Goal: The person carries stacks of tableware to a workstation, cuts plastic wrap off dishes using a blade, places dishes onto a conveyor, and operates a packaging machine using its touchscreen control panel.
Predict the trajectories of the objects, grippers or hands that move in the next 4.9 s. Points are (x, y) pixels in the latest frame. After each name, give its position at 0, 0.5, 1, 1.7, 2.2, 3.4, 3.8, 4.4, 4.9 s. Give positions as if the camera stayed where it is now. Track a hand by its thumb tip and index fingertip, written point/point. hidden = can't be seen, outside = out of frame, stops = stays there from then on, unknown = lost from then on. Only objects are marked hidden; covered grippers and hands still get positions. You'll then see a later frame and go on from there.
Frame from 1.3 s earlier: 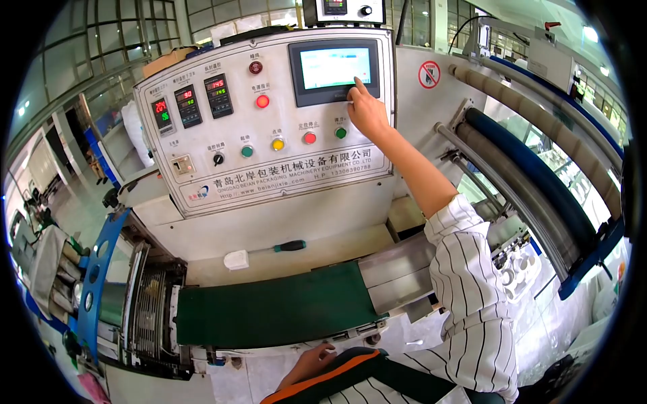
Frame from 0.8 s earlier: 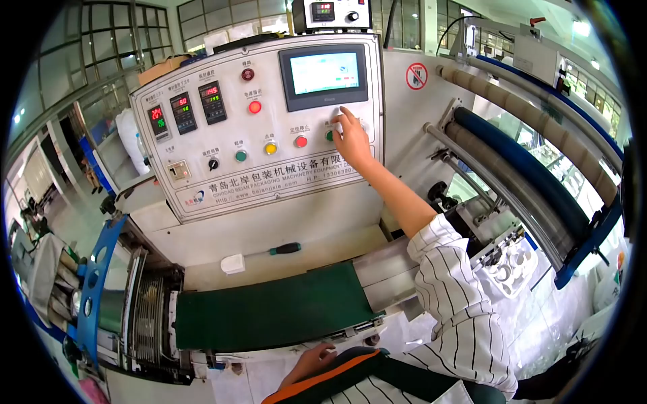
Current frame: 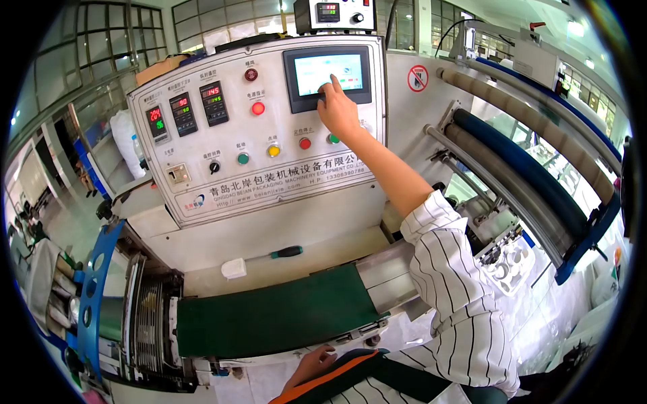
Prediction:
left hand: (335, 356)/(332, 351) (329, 358)/(326, 351) (339, 386)/(340, 380) (494, 374)/(493, 373) (552, 345)/(552, 345) (589, 289)/(588, 293) (585, 294)/(581, 299) (591, 294)/(589, 293) (588, 294)/(586, 293)
right hand: (324, 102)/(325, 92) (334, 106)/(337, 100) (341, 247)/(342, 242) (471, 391)/(472, 388) (509, 369)/(509, 369) (547, 331)/(542, 335) (546, 334)/(539, 339) stops

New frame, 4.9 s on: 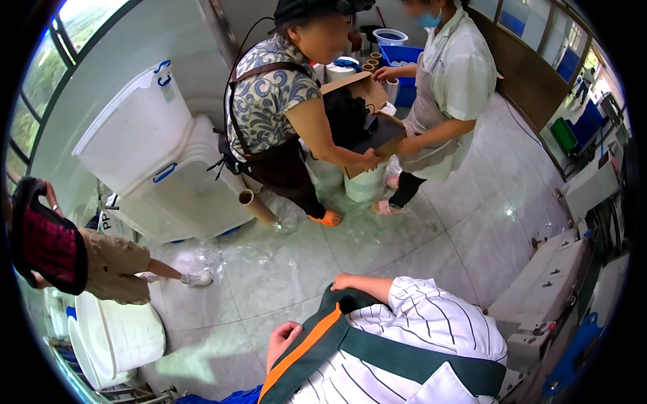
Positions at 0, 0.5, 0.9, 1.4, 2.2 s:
left hand: (301, 327)/(305, 333) (323, 348)/(326, 351) (332, 353)/(335, 355) (326, 398)/(332, 395) outside
right hand: (329, 290)/(334, 287) (340, 299)/(344, 294) (345, 302)/(349, 297) (340, 337)/(337, 331) outside

